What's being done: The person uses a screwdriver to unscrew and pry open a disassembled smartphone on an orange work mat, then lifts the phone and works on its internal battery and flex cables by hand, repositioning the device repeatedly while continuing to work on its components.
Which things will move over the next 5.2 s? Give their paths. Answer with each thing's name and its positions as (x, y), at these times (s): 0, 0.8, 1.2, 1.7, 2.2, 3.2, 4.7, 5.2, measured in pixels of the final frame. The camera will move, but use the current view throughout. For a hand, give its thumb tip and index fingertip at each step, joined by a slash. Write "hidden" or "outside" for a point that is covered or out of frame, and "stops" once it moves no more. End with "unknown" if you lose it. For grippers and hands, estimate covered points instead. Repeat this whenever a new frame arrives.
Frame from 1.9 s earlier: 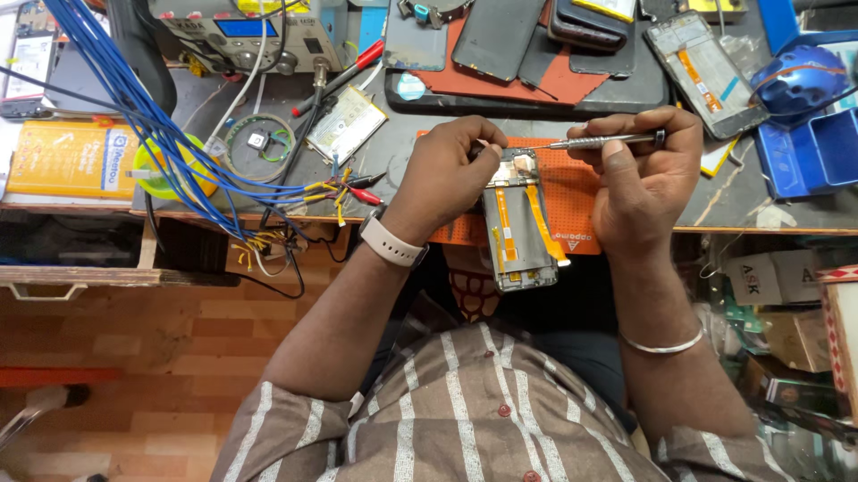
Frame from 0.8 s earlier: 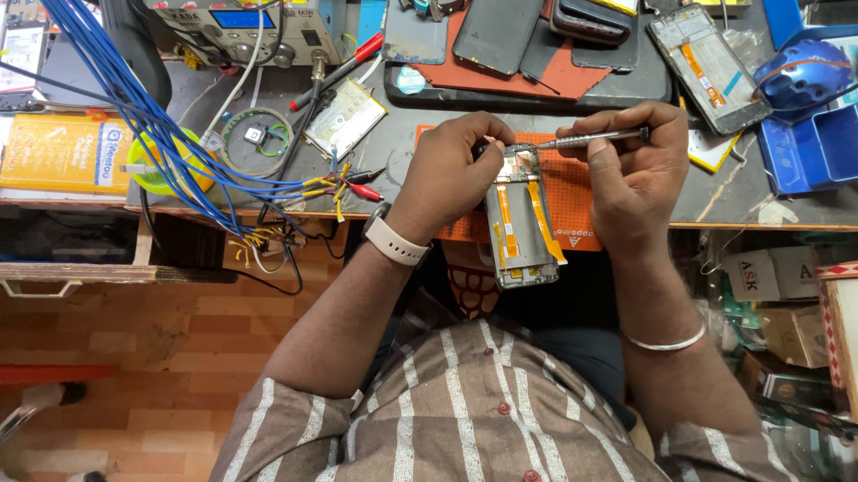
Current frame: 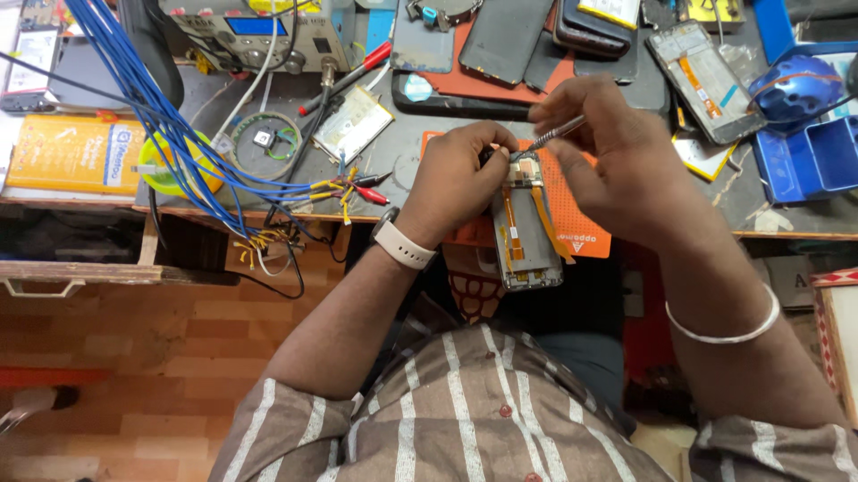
opened smartphone with orange flex cables: (526, 221) (527, 222) (526, 222) (419, 180) (369, 258) (525, 204) stops
silver precision screwdriver: (559, 131) (569, 127) (573, 127) (587, 136) (478, 132) (610, 139) (616, 143) (609, 127)
left hand: (503, 149)/(512, 147) (505, 149)/(512, 145) (502, 153)/(510, 148) (373, 106)/(368, 83) (339, 171)/(351, 169) (528, 159)/(523, 143) (507, 142)/(510, 142) (505, 142)/(512, 141)
right hand: (552, 146)/(557, 109) (560, 142)/(571, 90) (542, 140)/(576, 89) (572, 137)/(605, 109) (471, 136)/(485, 105) (613, 138)/(632, 118) (614, 141)/(642, 120) (602, 126)/(638, 103)

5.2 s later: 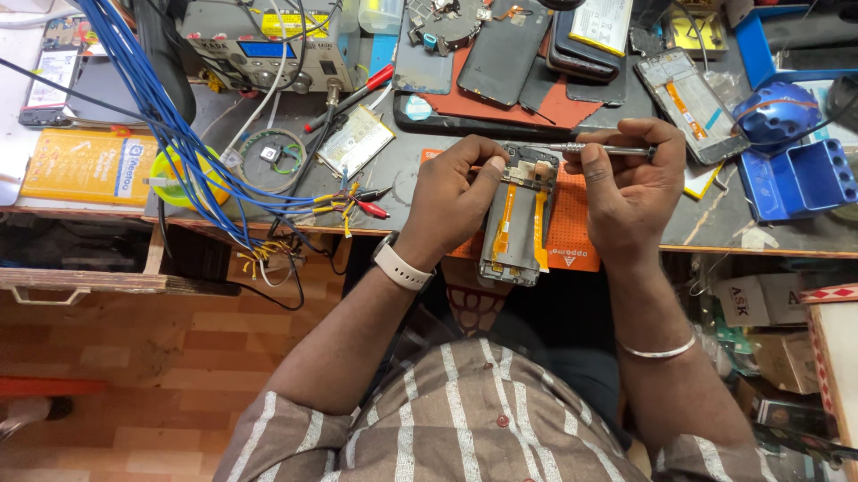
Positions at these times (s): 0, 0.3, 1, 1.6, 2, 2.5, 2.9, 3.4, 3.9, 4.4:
opened smartphone with orange flex cables: (519, 216) (518, 219) (517, 220) (518, 227) (520, 226) (519, 233) stops
silver precision screwdriver: (597, 149) (592, 150) (599, 152) (607, 156) (602, 159) (605, 167) (605, 173) (596, 171) (569, 160) (577, 158)
right hand: (590, 147)/(623, 127) (585, 149)/(619, 129) (597, 148)/(625, 130) (601, 152)/(630, 137) (594, 157)/(625, 143) (594, 165)/(629, 149) (592, 169)/(629, 150) (580, 169)/(615, 149) (560, 166)/(567, 138) (553, 168)/(578, 132)

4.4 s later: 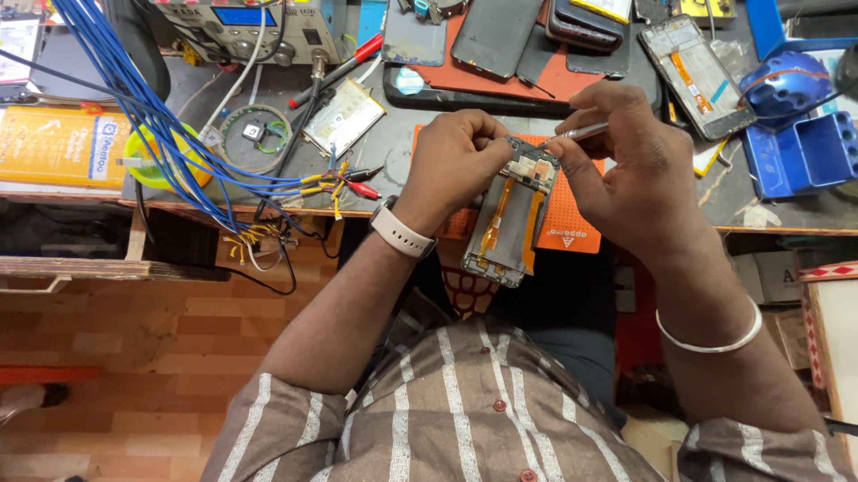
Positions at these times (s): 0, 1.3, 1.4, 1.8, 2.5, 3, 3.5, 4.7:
opened smartphone with orange flex cables: (512, 214) (509, 217) (510, 213) (461, 174) (445, 183) (459, 215) stops
silver precision screwdriver: (581, 131) (569, 133) (582, 133) (629, 126) (559, 132) (565, 135) (553, 140) (545, 140)
left hand: (504, 146)/(503, 146) (507, 149)/(501, 149) (507, 151)/(501, 150) (439, 115)/(452, 100) (442, 133)/(454, 121) (477, 179)/(468, 179) (473, 180)/(466, 175) (471, 180)/(470, 150)
right hand: (555, 143)/(583, 103) (547, 153)/(576, 94) (561, 143)/(594, 92) (620, 125)/(660, 99) (554, 134)/(582, 102) (559, 133)/(594, 109) (542, 135)/(575, 112) (533, 136)/(565, 112)

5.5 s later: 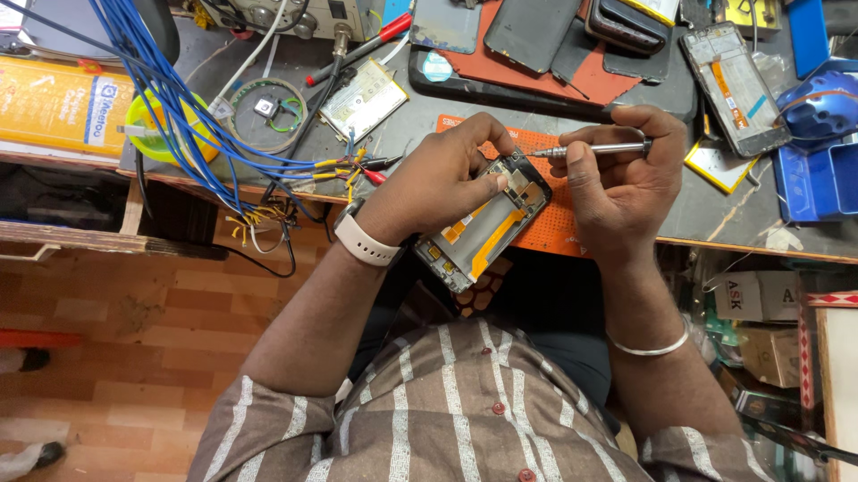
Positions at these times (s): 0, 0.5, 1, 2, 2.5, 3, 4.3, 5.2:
opened smartphone with orange flex cables: (484, 221) (484, 221) (482, 220) (483, 222) (483, 215) (408, 145) (485, 189) (479, 168)
silver precision screwdriver: (590, 149) (589, 151) (573, 141) (552, 134) (610, 117) (567, 131) (622, 146) (634, 137)
left hand: (505, 182)/(504, 152) (504, 182)/(503, 150) (501, 181)/(496, 149) (503, 185)/(494, 153) (502, 169)/(502, 133) (393, 94)/(422, 58) (483, 154)/(496, 143) (482, 138)/(487, 128)
right hand: (578, 147)/(618, 123) (573, 149)/(616, 125) (543, 141)/(575, 113) (542, 150)/(551, 97) (583, 118)/(635, 80) (566, 139)/(586, 104) (624, 148)/(655, 125) (636, 133)/(666, 115)

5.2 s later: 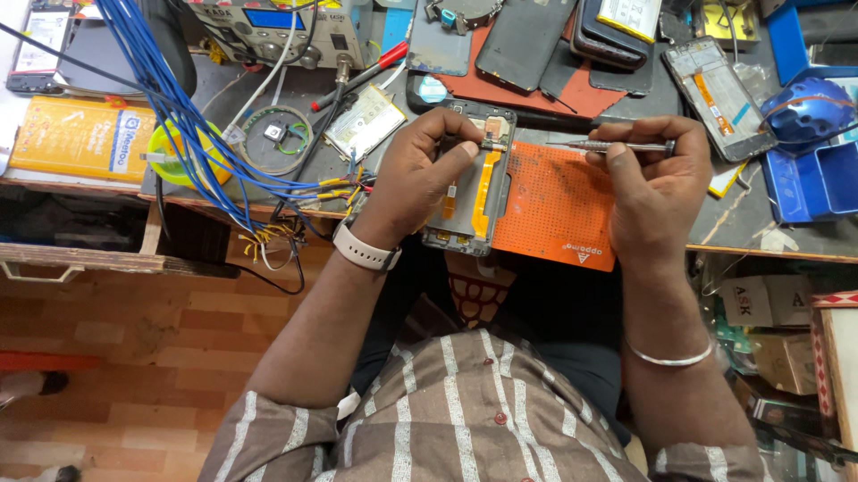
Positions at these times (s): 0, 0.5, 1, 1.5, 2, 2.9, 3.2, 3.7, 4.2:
opened smartphone with orange flex cables: (471, 179) (471, 181) (478, 184) (480, 180) (479, 180) (480, 197) (478, 198) stops
silver precision screwdriver: (614, 146) (594, 151) (570, 156) (576, 157) (575, 158) (573, 121) (548, 114) (534, 113) (528, 105)
left hand: (472, 152)/(476, 142) (483, 165)/(481, 148) (494, 171)/(489, 161) (497, 171)/(493, 161) (498, 172)/(492, 164) (479, 146)/(474, 114) (478, 146)/(477, 122) stops
right hand: (615, 142)/(641, 124) (601, 155)/(627, 129) (573, 157)/(597, 134) (581, 159)/(606, 134) (580, 159)/(605, 134) (570, 127)/(607, 97) (544, 118)/(576, 88) (498, 121)/(536, 85) (494, 112)/(526, 74)

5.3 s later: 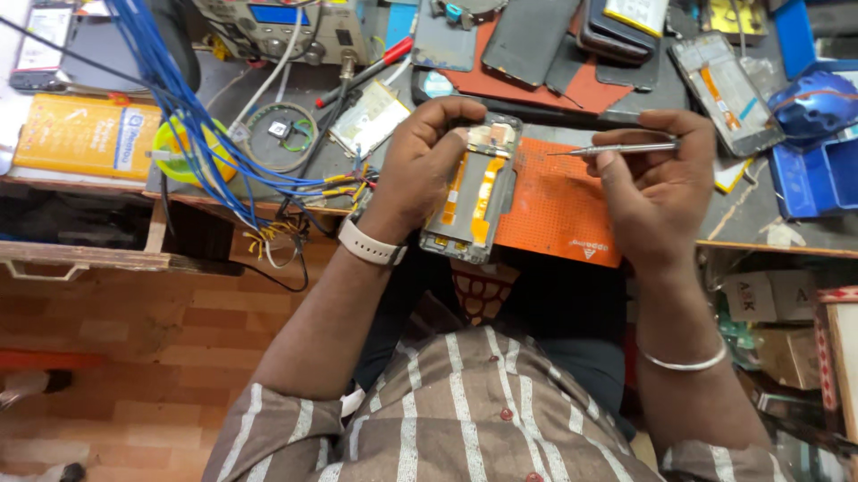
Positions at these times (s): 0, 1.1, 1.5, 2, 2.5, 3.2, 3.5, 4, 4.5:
opened smartphone with orange flex cables: (472, 189) (488, 201) stops
silver precision screwdriver: (615, 150) (585, 144) (577, 145) (574, 142) (554, 109) (555, 110) (644, 133) (652, 172) (648, 172)
left hand: (466, 136)/(481, 117) (497, 152)/(495, 122) (497, 152)/(496, 121) (498, 153)/(495, 121) (494, 151)/(492, 121) (494, 152)/(505, 124) (491, 143)/(511, 124) (495, 147)/(516, 131) (497, 142)/(514, 124)
right hand: (606, 154)/(645, 125) (574, 155)/(611, 138) (568, 154)/(599, 134) (564, 148)/(592, 131) (530, 126)/(554, 71) (528, 122)/(565, 69) (626, 131)/(672, 102) (638, 172)/(680, 150) (633, 171)/(677, 147)

